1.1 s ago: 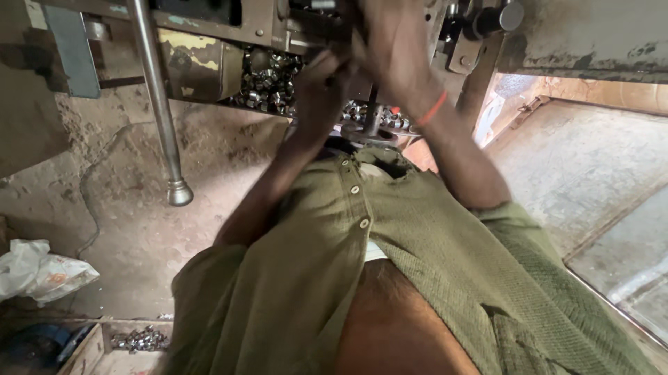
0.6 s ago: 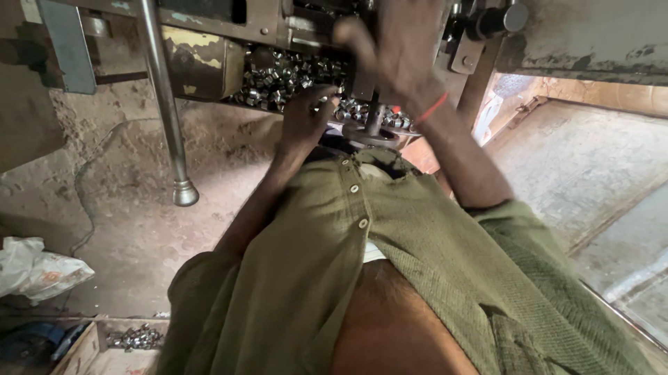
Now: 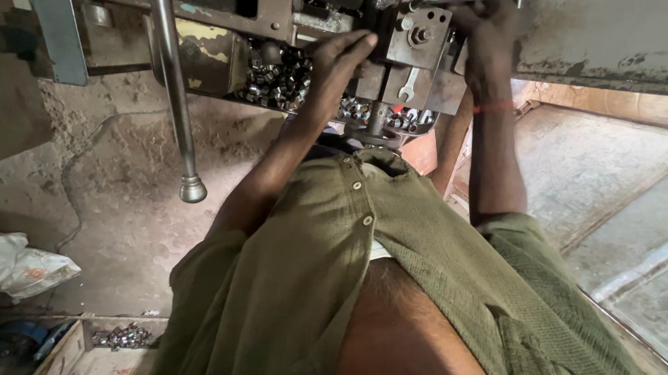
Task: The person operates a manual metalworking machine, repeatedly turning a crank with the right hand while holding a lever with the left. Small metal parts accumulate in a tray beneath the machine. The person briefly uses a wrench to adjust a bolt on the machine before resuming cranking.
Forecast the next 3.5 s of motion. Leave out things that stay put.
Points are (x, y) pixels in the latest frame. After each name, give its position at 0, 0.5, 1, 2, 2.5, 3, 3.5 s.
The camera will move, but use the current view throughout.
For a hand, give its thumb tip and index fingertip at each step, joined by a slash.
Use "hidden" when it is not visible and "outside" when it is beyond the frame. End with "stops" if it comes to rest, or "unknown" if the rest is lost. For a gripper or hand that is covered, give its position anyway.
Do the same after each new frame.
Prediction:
left hand: (369, 45)/(370, 39) (387, 27)/(384, 31) (384, 25)/(385, 31) (384, 22)/(384, 27) (383, 24)/(385, 27) (383, 26)/(382, 37) (361, 50)/(357, 74)

